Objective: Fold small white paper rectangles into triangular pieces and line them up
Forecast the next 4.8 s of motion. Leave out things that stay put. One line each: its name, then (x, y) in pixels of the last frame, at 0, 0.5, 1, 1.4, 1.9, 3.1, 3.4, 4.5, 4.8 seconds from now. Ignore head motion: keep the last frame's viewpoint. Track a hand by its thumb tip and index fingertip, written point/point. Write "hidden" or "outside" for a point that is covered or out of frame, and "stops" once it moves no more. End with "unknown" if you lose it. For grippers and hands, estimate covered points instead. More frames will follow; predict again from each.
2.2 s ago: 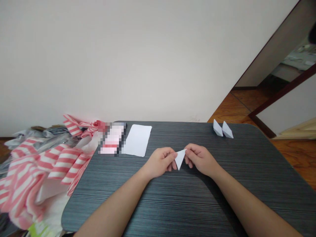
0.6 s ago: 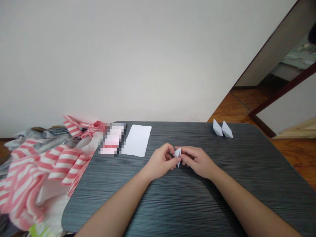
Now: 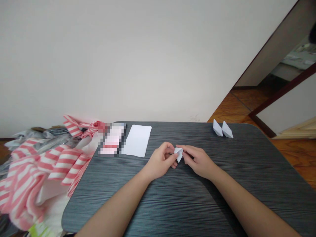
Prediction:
left hand: (179, 154)/(175, 151) (176, 153)/(173, 145) (179, 156)/(174, 145) (180, 159)/(178, 156) (179, 159)/(179, 161) (181, 162)/(180, 170) (181, 161)/(181, 168) (178, 153)/(178, 160) (179, 155)/(177, 160)
right hand: (183, 154)/(175, 149) (184, 154)/(174, 148) (183, 155)/(176, 147) (181, 156)/(182, 160) (181, 156)/(182, 160) (183, 153)/(184, 158) (183, 154)/(183, 159) (181, 155)/(182, 161) (180, 157)/(181, 161)

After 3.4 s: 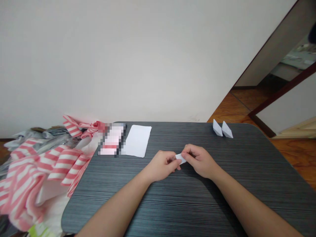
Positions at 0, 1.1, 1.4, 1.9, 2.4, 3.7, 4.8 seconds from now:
white folded paper boat: (181, 158) (178, 158) (178, 160) (178, 160) (178, 153) stops
left hand: (182, 161)/(181, 168) (178, 154)/(178, 161) (179, 155)/(177, 161) (178, 154)/(177, 161) (172, 147)/(171, 151) (179, 156)/(178, 150) (176, 152)/(176, 154)
right hand: (183, 154)/(184, 159) (181, 155)/(182, 161) (180, 158)/(181, 162) (180, 156)/(182, 162) (186, 149)/(185, 152) (188, 149)/(187, 150) (183, 152)/(185, 159)

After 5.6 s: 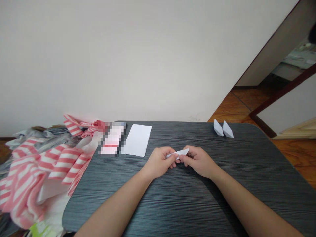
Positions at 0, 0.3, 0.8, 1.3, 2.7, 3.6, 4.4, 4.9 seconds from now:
left hand: (178, 155)/(180, 160) (179, 156)/(181, 162) (178, 155)/(180, 164) (180, 159)/(180, 166) (177, 151)/(179, 159) (180, 156)/(180, 162) (176, 152)/(176, 153) (177, 156)/(178, 157)
right hand: (180, 157)/(181, 160) (181, 158)/(183, 161) (182, 155)/(183, 160) (180, 157)/(180, 160) (191, 143)/(190, 153) (183, 153)/(184, 161) stops

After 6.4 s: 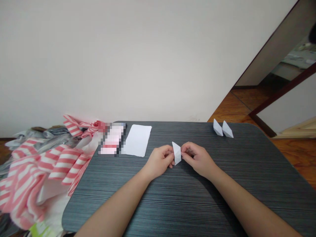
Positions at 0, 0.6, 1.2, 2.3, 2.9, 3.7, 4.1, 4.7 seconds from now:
white folded paper boat: (177, 153) (176, 151) (176, 152) (176, 154) (176, 154) (176, 153) (183, 157) (207, 125)
left hand: (176, 155)/(178, 156) (176, 153)/(177, 154) (176, 155)/(179, 155) (177, 156)/(178, 157) (178, 157)/(178, 158) (175, 155)/(178, 159) (180, 156)/(185, 159) (178, 153)/(180, 151)
right hand: (183, 154)/(183, 154) (184, 152)/(181, 154) (184, 152)/(181, 155) (182, 155)/(180, 156) (183, 157)/(180, 157) (187, 150)/(184, 148) (188, 156)/(181, 146) (210, 134)/(207, 130)

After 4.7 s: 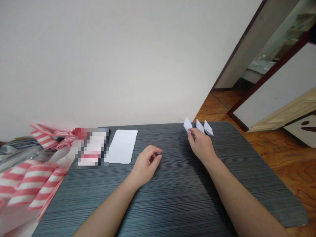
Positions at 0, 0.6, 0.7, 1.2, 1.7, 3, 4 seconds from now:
white rectangular paper sheet: (122, 146) (122, 146) (122, 146) (122, 146) (119, 146) (149, 141) (163, 150)
left hand: (161, 156)/(163, 153) (160, 156)/(163, 155) (160, 156)/(163, 155) (146, 148)/(148, 144) (127, 145)/(123, 137) (143, 144)/(150, 140) (153, 149)/(158, 147)
right hand: (190, 134)/(188, 131) (195, 133)/(194, 130) (195, 133)/(195, 129) (175, 149)/(170, 143) (171, 156)/(167, 143) (171, 155)/(168, 141) (171, 150)/(169, 147)

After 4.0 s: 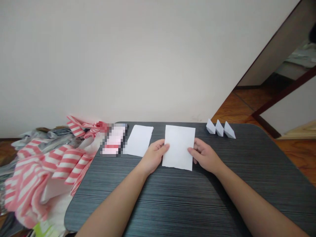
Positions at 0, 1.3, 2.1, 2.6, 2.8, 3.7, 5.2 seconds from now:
white rectangular paper sheet: (179, 147) (179, 153) (181, 147) (182, 149) (187, 160) (187, 171) (185, 164)
left hand: (171, 144)/(175, 143) (171, 147)/(170, 142) (172, 147)/(173, 147) (172, 148)/(174, 151) (175, 154)/(176, 160) (177, 161)/(178, 167) (175, 153)/(177, 156)
right hand: (189, 148)/(186, 144) (188, 149)/(185, 139) (189, 146)/(188, 137) (192, 144)/(189, 138) (194, 144)/(187, 143) (184, 156)/(184, 161) (185, 153)/(186, 159)

